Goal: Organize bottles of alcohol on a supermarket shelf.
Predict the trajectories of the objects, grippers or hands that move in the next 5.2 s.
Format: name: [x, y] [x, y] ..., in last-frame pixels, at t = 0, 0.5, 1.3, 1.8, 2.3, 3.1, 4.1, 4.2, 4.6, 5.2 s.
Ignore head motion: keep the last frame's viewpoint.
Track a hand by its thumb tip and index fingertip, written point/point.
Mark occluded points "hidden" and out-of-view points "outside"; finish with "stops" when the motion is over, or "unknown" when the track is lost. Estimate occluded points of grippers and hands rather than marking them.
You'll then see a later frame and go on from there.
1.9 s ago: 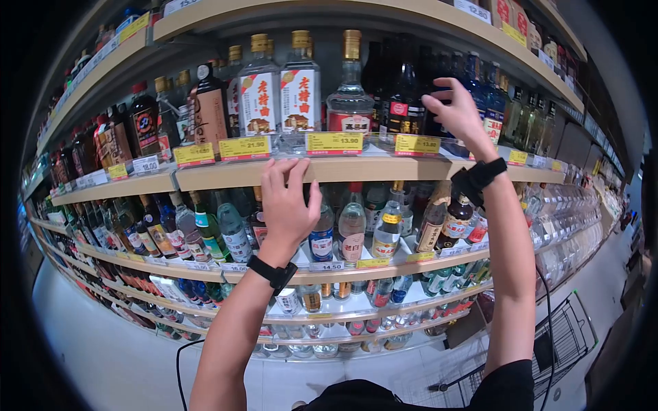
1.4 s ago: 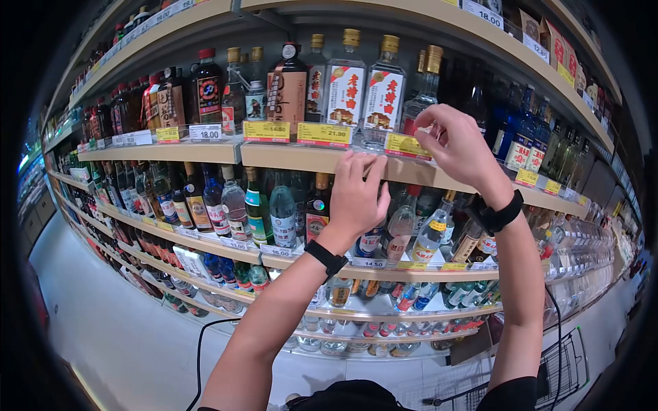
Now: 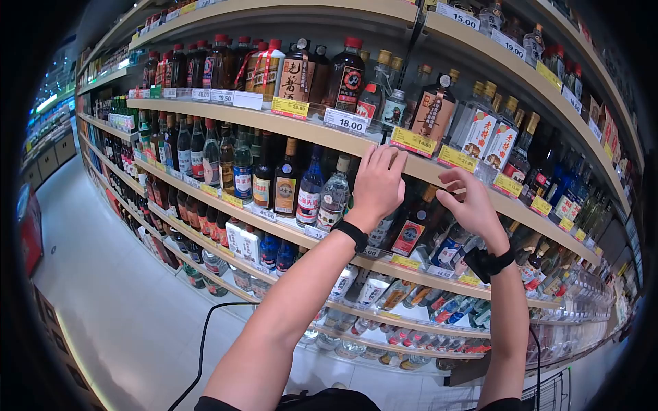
white liquor bottle with gold label, red cap and ribbon: [265, 74] [265, 74] [265, 74] [265, 74] [265, 74] [264, 73] [271, 74] [271, 73] [242, 56] [183, 103]
left hand: [399, 174]/[404, 152] [397, 175]/[404, 153] [392, 174]/[400, 153] [227, 120]/[228, 113] [216, 114]/[215, 103] [217, 113]/[215, 104] [217, 113]/[215, 105] [217, 112]/[214, 105] [218, 115]/[214, 105] [176, 148]/[177, 103]
right hand: [439, 194]/[443, 179] [434, 201]/[438, 180] [429, 187]/[433, 175] [292, 185]/[300, 189] [246, 118]/[258, 117] [249, 64]/[263, 63] [250, 72]/[277, 66] [249, 73]/[273, 70] [223, 62]/[243, 35] [161, 119]/[177, 77]

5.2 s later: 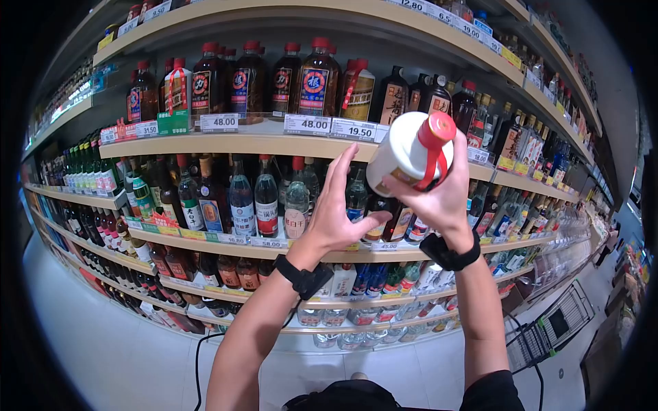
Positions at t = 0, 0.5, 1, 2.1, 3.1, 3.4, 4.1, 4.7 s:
white liquor bottle with gold label, red cap and ribbon: [409, 154] [363, 269] [366, 264] [388, 258] [437, 269] [443, 264] [445, 265] [470, 267]
left hand: [386, 217]/[356, 147] [355, 288]/[341, 243] [356, 295]/[332, 252] [367, 260]/[402, 256] [443, 265]/[453, 245] [431, 246]/[458, 233] [450, 242]/[462, 244] [503, 280]/[481, 244]
right hand: [384, 182]/[432, 120] [347, 304]/[373, 241] [370, 290]/[370, 228] [412, 297]/[406, 258] [456, 320]/[466, 274] [466, 310]/[477, 267] [490, 300]/[490, 259] [465, 315]/[476, 263]

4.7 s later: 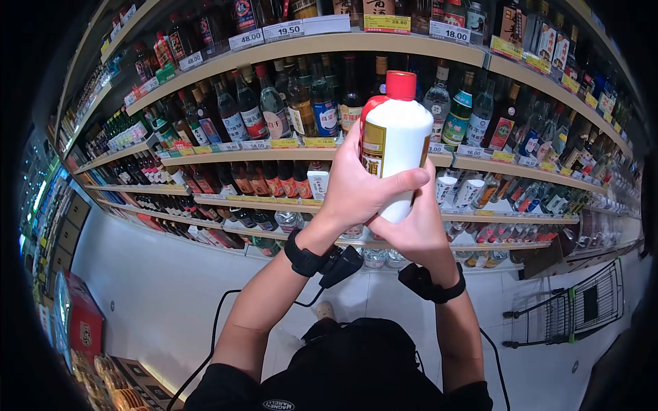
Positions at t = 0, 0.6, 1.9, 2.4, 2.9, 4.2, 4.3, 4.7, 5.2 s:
white liquor bottle with gold label, red cap and ribbon: [394, 152] [411, 143] [320, 106] [283, 49] outside [296, 2] [294, 1] [297, 2] [291, 2]
left hand: [423, 171]/[394, 115] [404, 184]/[409, 144] [316, 133]/[286, 82] [272, 83]/[253, 42] [266, 63]/[257, 47] [274, 57]/[264, 43] stops
right hand: [365, 215]/[404, 147] [388, 213]/[412, 139] [290, 61]/[314, 57] outside/[277, 0] outside outside outside outside outside

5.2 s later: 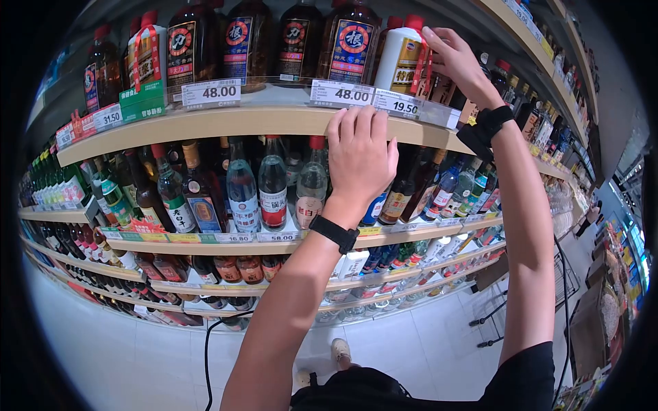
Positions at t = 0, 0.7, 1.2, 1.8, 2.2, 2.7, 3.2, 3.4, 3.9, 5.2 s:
dark brown liquor bottle with tan calligraphy label: [470, 101] [476, 92] [468, 90] [459, 88] [470, 86] [535, 110] [464, 213] [442, 241] [402, 299] [378, 342]
left hand: [392, 141]/[384, 116] [394, 132]/[385, 117] [388, 129]/[385, 116] [380, 136]/[387, 117] [381, 136]/[386, 118] [409, 167]/[412, 140] [490, 240]/[469, 212] [464, 263]/[458, 245] [392, 321]/[424, 292] [405, 389]/[365, 352]
right hand: [425, 30]/[430, 34] [475, 61]/[490, 55] [467, 70]/[472, 67] [460, 81]/[467, 72] [472, 81]/[472, 75] [541, 103]/[542, 86] [508, 208]/[488, 189] [498, 222]/[466, 211] [469, 281]/[450, 254] [429, 370]/[419, 322]

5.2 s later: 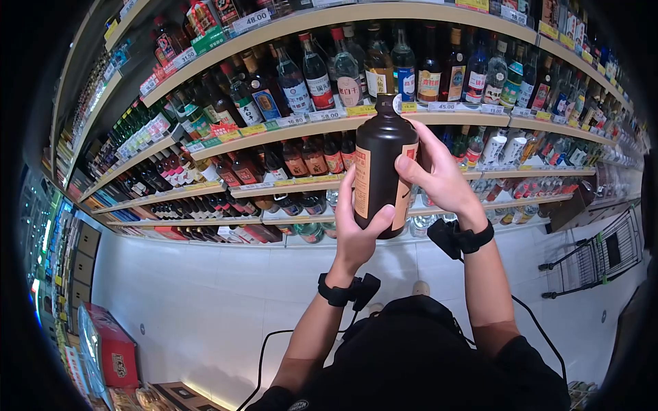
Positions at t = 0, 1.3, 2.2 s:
dark brown liquor bottle with tan calligraphy label: [385, 173] [369, 168] [365, 170]
left hand: [391, 206]/[359, 163] [325, 180]/[383, 172] [320, 181]/[382, 167]
right hand: [394, 157]/[393, 121] [414, 111]/[382, 109] [389, 94]/[370, 95]

